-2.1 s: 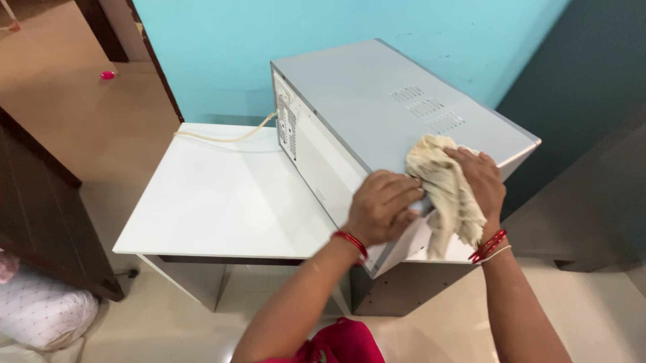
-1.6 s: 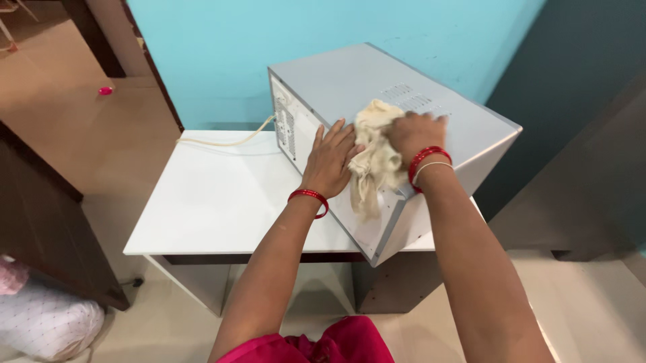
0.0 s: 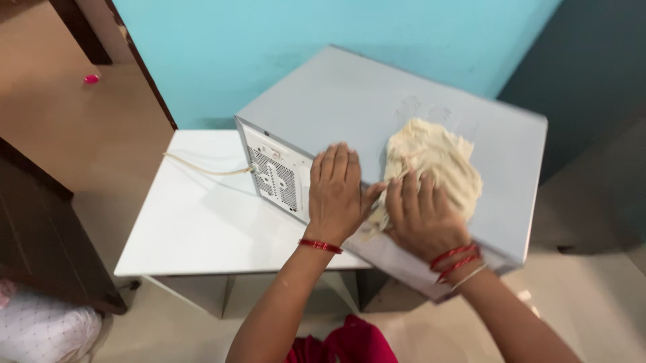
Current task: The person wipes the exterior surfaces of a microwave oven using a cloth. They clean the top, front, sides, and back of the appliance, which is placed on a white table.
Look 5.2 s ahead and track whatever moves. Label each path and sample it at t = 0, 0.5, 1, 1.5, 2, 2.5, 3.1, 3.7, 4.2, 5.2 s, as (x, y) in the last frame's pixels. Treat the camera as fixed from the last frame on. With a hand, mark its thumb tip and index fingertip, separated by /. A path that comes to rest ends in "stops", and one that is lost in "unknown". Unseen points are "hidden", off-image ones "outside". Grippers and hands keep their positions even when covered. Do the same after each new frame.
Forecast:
grey microwave oven: (389, 161) (386, 145) (388, 148) (385, 142) stops
cream cloth: (429, 169) (438, 131) (409, 140) (410, 148) (424, 159) (418, 162) (433, 196) (402, 191) (454, 199) (482, 227)
left hand: (386, 183)/(351, 151) (402, 163)/(374, 134) (387, 176)/(373, 138) (391, 197)/(384, 156) (404, 226)/(400, 180) (402, 229)/(399, 183) (430, 232)/(425, 184) (385, 215)/(363, 168) (438, 230)/(431, 170) (483, 252)/(497, 207)
right hand: (379, 215)/(399, 179) (411, 172)/(428, 137) (381, 185)/(387, 162) (406, 194)/(396, 181) (414, 210)/(412, 189) (416, 199)/(410, 174) (409, 209)/(413, 171) (359, 192)/(366, 156) (415, 206)/(434, 166) (454, 220)/(487, 200)

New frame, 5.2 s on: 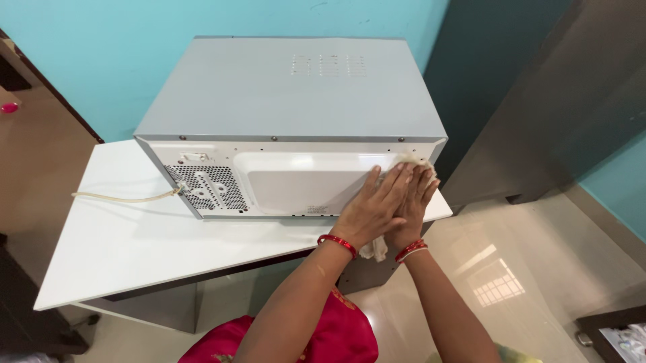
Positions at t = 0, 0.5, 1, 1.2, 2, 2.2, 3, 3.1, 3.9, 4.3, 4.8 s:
cream cloth: (404, 197) (393, 204) (379, 179) (362, 180) (325, 183) (316, 184) (271, 193) (268, 195) (276, 212) (284, 222) (288, 209)
left hand: (406, 222)/(409, 175) (384, 242)/(378, 190) (366, 220)/(342, 164) (347, 220)/(325, 165) (312, 214)/(282, 167) (302, 215)/(269, 168) (266, 216)/(228, 179) (263, 217)/(225, 181) (270, 226)/(242, 198) (275, 234)/(244, 214) (290, 227)/(243, 190)
right hand: (382, 193)/(406, 168) (369, 210)/(397, 182) (342, 183)/(355, 146) (326, 187)/(335, 149) (286, 187)/(285, 150) (275, 189)/(272, 150) (237, 183)/(222, 163) (235, 186)/(218, 168) (254, 199)/(225, 185) (269, 216)/(235, 205) (270, 203)/(235, 185)

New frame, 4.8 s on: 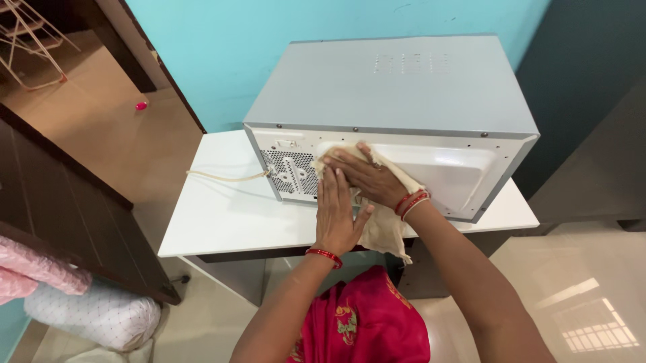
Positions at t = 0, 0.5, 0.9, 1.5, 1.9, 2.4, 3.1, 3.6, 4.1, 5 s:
cream cloth: (373, 192) (403, 190) (421, 191) (347, 150) (334, 166) (348, 194) (391, 163) (381, 194) (394, 193) (484, 183)
left hand: (375, 206)/(338, 168) (395, 199)/(381, 167) (396, 168)/(399, 151) (366, 182)/(344, 146) (358, 199)/(328, 174) (361, 226)/(340, 198) (376, 194)/(371, 167) (367, 212)/(373, 196) (381, 208)/(387, 194) (457, 193)/(457, 189)
right hand: (356, 186)/(329, 165) (405, 180)/(392, 160) (444, 193)/(434, 166) (347, 181)/(341, 155) (343, 196)/(328, 173) (367, 214)/(345, 198) (390, 180)/(382, 170) (385, 206)/(381, 202) (404, 208)/(399, 200) (484, 190)/(477, 187)

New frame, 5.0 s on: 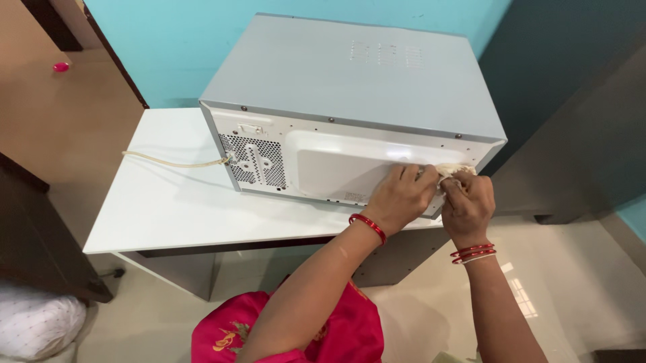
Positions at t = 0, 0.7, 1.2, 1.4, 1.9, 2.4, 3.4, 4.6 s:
cream cloth: (450, 175) (340, 150) (299, 148) (311, 171) (309, 193) (366, 208) (477, 174) (470, 169)
left hand: (425, 186)/(424, 181) (327, 160)/(330, 146) (297, 168)/(288, 160) (295, 185)/(290, 176) (301, 211)/(298, 205) (359, 238)/(357, 227) (458, 189)/(468, 174) (445, 186)/(455, 170)
right hand: (449, 183)/(443, 180) (343, 151)/(342, 149) (287, 161)/(290, 157) (293, 179)/(296, 172) (301, 205)/(300, 198) (367, 220)/(367, 217) (473, 180)/(474, 176) (470, 178)/(467, 169)

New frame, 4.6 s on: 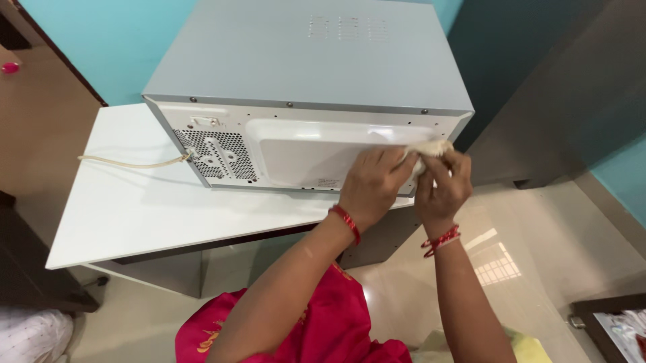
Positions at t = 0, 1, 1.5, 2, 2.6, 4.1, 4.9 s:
cream cloth: (426, 153) (386, 192) (377, 168) (365, 178) (339, 185) (315, 178) (309, 179)
left hand: (401, 173)/(411, 156) (367, 204)/(366, 201) (357, 178)/(365, 169) (347, 189)/(352, 178) (328, 194)/(333, 184) (301, 184)/(308, 175) (298, 187)/(301, 178)
right hand: (429, 162)/(425, 153) (385, 203)/(383, 198) (384, 175)/(379, 166) (368, 185)/(363, 182) (349, 191)/(341, 184) (324, 178)/(318, 175) (316, 186)/(313, 185)

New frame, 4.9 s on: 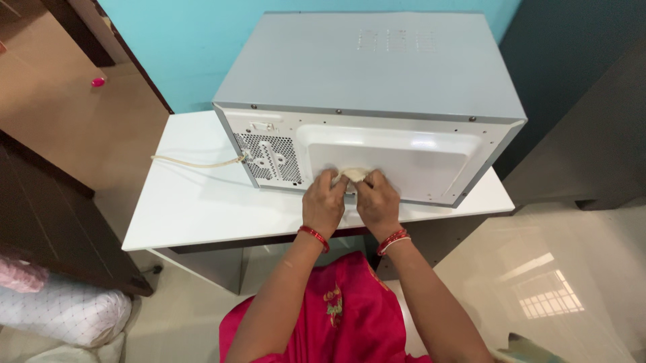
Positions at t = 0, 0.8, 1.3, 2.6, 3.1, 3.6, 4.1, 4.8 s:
cream cloth: (352, 177) (328, 159) (316, 173) (468, 153) (434, 139) (388, 136) (341, 140) (303, 143)
left hand: (341, 185)/(345, 177) (316, 162)/(321, 154) (305, 181)/(309, 172) (449, 158)/(457, 144) (410, 154)/(422, 137) (365, 153)/(376, 135) (328, 152)/(334, 138) (292, 167)/(292, 154)
right hand: (359, 185)/(356, 184) (338, 162)/(334, 160) (322, 180)/(317, 178) (476, 162)/(470, 149) (442, 146)/(434, 141) (390, 140)/(387, 138) (348, 141)/(346, 138) (294, 153)/(296, 150)

